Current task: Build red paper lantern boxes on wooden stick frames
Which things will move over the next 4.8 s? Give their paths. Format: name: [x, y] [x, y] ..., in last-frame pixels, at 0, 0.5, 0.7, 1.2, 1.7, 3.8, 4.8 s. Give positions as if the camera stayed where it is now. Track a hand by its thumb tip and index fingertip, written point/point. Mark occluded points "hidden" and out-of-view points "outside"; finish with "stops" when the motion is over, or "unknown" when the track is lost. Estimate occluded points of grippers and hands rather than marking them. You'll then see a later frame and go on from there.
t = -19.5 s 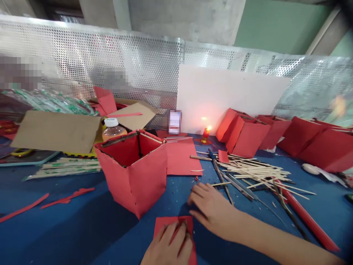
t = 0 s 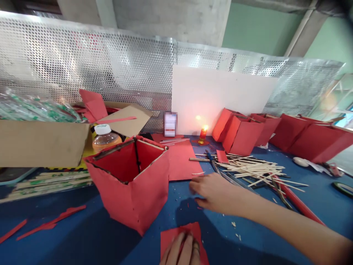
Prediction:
small red paper sheet: hidden hidden [185, 252] [189, 261] [196, 195] [200, 203] [209, 253]
right hand: [200, 199]/[197, 195] [217, 196]/[211, 192] [194, 246]/[190, 232] [188, 240]/[190, 234] [205, 208]/[199, 193] [205, 200]/[204, 196] [208, 232]/[208, 221]

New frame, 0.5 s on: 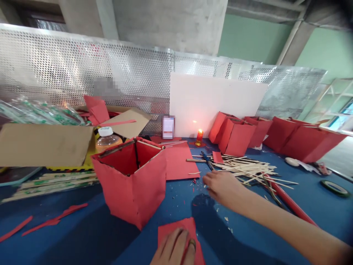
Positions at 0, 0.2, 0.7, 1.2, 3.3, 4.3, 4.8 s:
small red paper sheet: hidden [180, 244] [182, 248] [190, 191] [195, 200] [200, 241] [155, 136]
right hand: [211, 193]/[206, 190] [189, 239]/[185, 226] [182, 231]/[184, 226] [198, 202]/[193, 189] [199, 196]/[198, 193] [199, 221]/[200, 212] [159, 115]/[165, 118]

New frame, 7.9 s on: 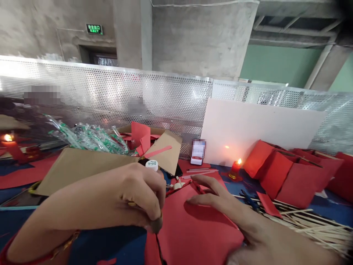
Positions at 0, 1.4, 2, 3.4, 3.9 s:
small red paper sheet: [196, 228] hidden [186, 223] [183, 234] [198, 225]
left hand: [156, 223]/[153, 236] [157, 252]/[173, 159] [151, 235]/[169, 185] [181, 195]/[191, 187] [170, 177]/[182, 172]

